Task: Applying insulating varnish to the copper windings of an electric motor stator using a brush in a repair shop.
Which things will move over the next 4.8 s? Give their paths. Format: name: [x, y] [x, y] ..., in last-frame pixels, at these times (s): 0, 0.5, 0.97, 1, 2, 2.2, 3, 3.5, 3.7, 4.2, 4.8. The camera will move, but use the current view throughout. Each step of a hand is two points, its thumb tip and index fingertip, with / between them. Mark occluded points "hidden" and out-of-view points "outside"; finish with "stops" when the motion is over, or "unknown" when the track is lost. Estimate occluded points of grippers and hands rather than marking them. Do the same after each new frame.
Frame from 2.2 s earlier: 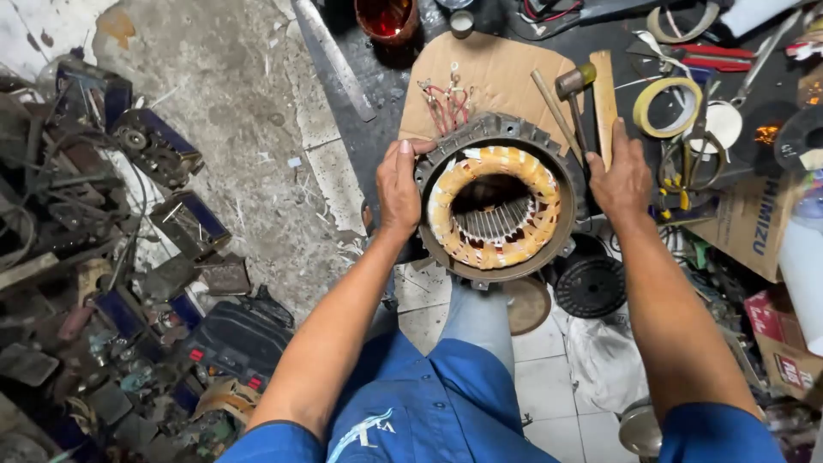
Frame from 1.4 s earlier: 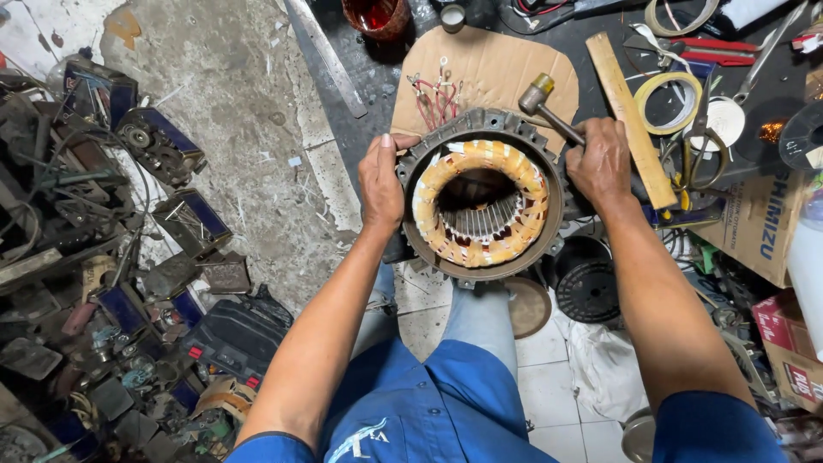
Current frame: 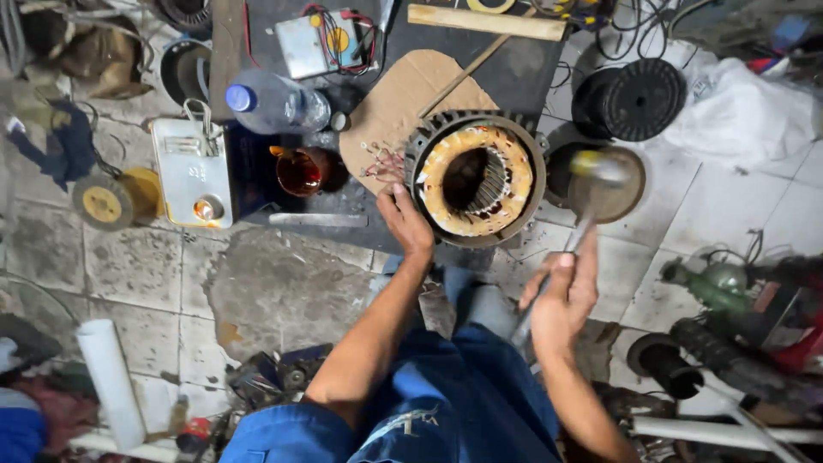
small mallet with yellow tip: [579, 231] [466, 246] [505, 246] [526, 245] [511, 239] [505, 232] [519, 224] [498, 222] [487, 218] [497, 216] [506, 214]
right hand: [570, 257]/[591, 227] [455, 262]/[468, 231] [494, 258]/[511, 230] [506, 259]/[530, 233] [486, 258]/[514, 236] [473, 252]/[483, 218] [497, 257]/[521, 225] [485, 252]/[497, 219] [479, 254]/[487, 216] [509, 271]/[499, 227] [583, 217]/[509, 226]

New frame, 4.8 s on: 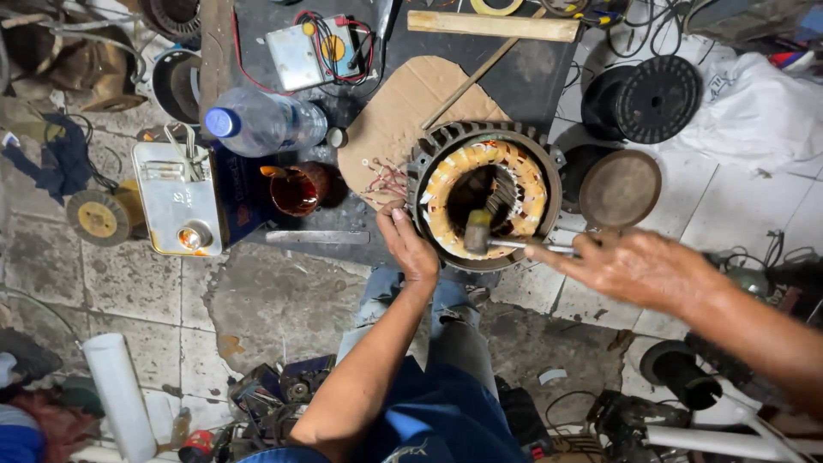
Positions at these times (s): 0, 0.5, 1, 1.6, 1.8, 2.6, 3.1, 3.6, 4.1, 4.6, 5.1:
small mallet with yellow tip: [521, 243] [547, 196] [496, 80] [443, 82] stops
red-brown varnish cup: [300, 189] [300, 189] [300, 189] [301, 190] [300, 211] [404, 307] [412, 294] [394, 284] [390, 290] [412, 295] [422, 295]
paintbrush with orange handle tip: [279, 174] [279, 174] [279, 174] [282, 175] [279, 194] [399, 353] [499, 286] [497, 273] [498, 296] [520, 331] [477, 292]
left hand: [392, 215]/[402, 206] [394, 217]/[399, 209] [346, 218]/[302, 228] [334, 183]/[282, 193] [333, 203]/[275, 206] [436, 312]/[381, 290] [446, 288]/[382, 277] [428, 277]/[363, 270] [426, 280]/[361, 276] [447, 287]/[382, 276] [466, 297]/[396, 273]
right hand: [606, 245]/[523, 255] [647, 175]/[566, 192] [536, 97]/[527, 68] [493, 61]/[488, 29] [488, 68]/[481, 35] [427, 331]/[413, 329] [551, 250]/[541, 247] [525, 243]/[527, 236] [523, 277]/[526, 270] [565, 322]/[568, 313] [520, 256]/[511, 251]

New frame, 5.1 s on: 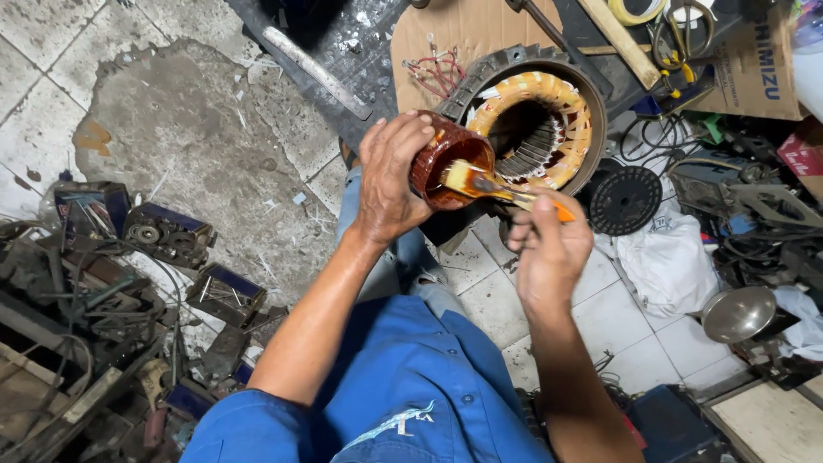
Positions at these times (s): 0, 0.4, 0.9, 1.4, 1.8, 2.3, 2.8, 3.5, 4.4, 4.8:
red-brown varnish cup: [450, 163] [419, 137] [414, 137] [413, 130] [420, 130] [454, 152] [428, 137] [422, 155] [471, 187] [449, 178]
paintbrush with orange handle tip: [507, 193] [538, 194] [529, 162] [539, 116] [535, 164] [477, 174] [546, 189] [536, 232] [507, 211] [552, 227]
left hand: [473, 202]/[432, 131] [448, 165]/[392, 107] [440, 158]/[385, 106] [438, 149]/[383, 98] [441, 148]/[390, 98] [465, 166]/[436, 118] [447, 153]/[399, 105] [445, 173]/[392, 123] [486, 208]/[457, 155] [470, 199]/[430, 146]
right hand: [545, 199]/[536, 192] [569, 203]/[566, 198] [546, 169]/[543, 161] [556, 117]/[557, 113] [546, 173]/[548, 164] [471, 177]/[477, 163] [588, 197]/[574, 193] [547, 245]/[553, 235] [516, 218]/[510, 205] [600, 241]/[583, 229]

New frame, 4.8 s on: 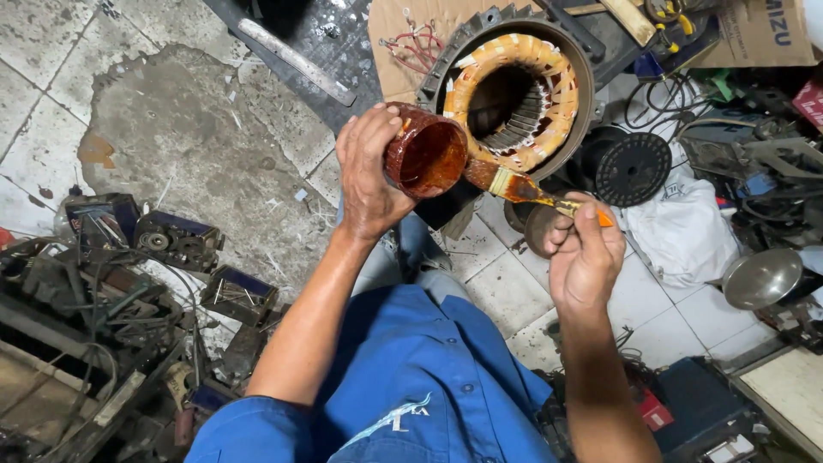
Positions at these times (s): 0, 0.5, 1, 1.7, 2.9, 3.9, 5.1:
red-brown varnish cup: [424, 153] [419, 152] [434, 149] [450, 157] [389, 125] [383, 123] [409, 99]
paintbrush with orange handle tip: [540, 197] [575, 196] [547, 209] [477, 181] [481, 116] [474, 193] [555, 97]
left hand: [449, 174]/[400, 120] [445, 172]/[393, 122] [459, 174]/[409, 118] [465, 180]/[430, 127] [415, 144]/[359, 95] [407, 140]/[352, 91] [428, 117]/[378, 60]
right hand: [590, 208]/[573, 196] [598, 206]/[600, 196] [542, 234]/[551, 219] [469, 180]/[472, 161] [480, 148]/[482, 128] [489, 236]/[484, 227] [611, 94]/[589, 92]

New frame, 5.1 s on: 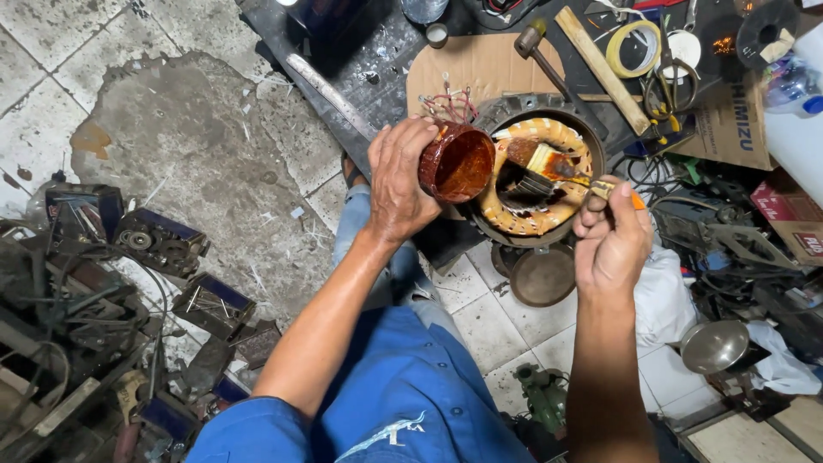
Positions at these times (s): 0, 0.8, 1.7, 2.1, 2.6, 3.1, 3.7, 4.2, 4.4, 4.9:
red-brown varnish cup: [455, 162] [449, 149] [484, 116] [507, 124] [508, 122] [505, 117] [521, 118] [533, 124] [543, 130] [567, 157]
paintbrush with orange handle tip: [576, 177] [616, 136] [657, 190] [533, 155] [596, 172] [635, 179] [654, 173] [637, 219] [656, 234] [600, 190]
left hand: [467, 179]/[436, 127] [467, 172]/[425, 116] [495, 150]/[468, 76] [517, 164]/[499, 85] [523, 148]/[496, 84] [520, 144]/[491, 79] [535, 145]/[508, 79] [549, 156]/[521, 84] [557, 167]/[532, 89] [567, 189]/[565, 118]
right hand: [625, 184]/[605, 178] [650, 121]/[645, 128] [707, 200]/[691, 194] [523, 158]/[531, 138] [648, 184]/[624, 174] [672, 185]/[661, 182] [673, 189]/[673, 176] [638, 233]/[642, 221] [676, 257]/[673, 246] [616, 195]/[604, 183]

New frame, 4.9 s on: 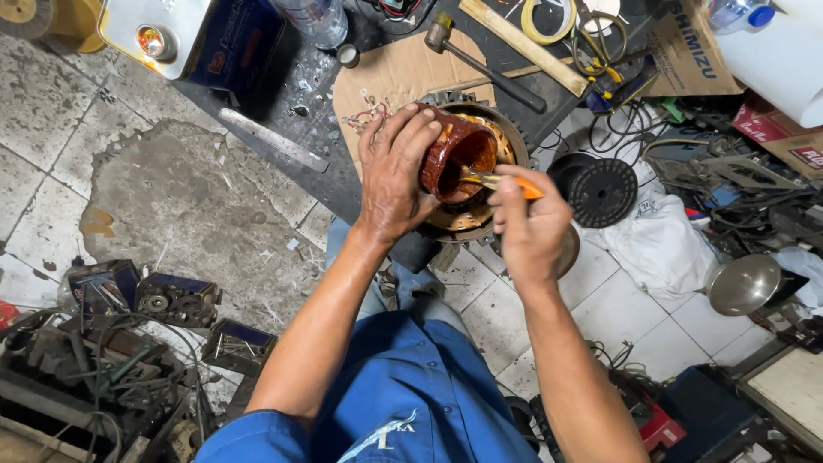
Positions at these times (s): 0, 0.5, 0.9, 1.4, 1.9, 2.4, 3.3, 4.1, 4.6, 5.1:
red-brown varnish cup: [457, 157] [438, 135] [433, 141] [438, 148] [460, 165] [484, 187] [439, 188] [422, 208] [450, 216] [464, 220]
paintbrush with orange handle tip: [495, 181] [564, 170] [572, 176] [567, 209] [573, 243] [527, 212] [563, 211] [557, 225] [517, 284] [497, 258]
left hand: [472, 185]/[437, 123] [463, 173]/[408, 102] [460, 169]/[403, 111] [461, 177]/[410, 117] [477, 199]/[434, 131] [500, 227]/[474, 156] [463, 213]/[413, 159] [443, 240]/[398, 178] [464, 247]/[437, 180] [471, 255]/[456, 186]
right hand: [508, 183]/[500, 173] [602, 177]/[590, 174] [604, 187]/[596, 181] [580, 225]/[580, 211] [597, 280]/[602, 259] [547, 213]/[536, 203] [579, 223]/[574, 212] [566, 246]/[567, 234] [537, 316]/[540, 303] [530, 272]/[515, 260]

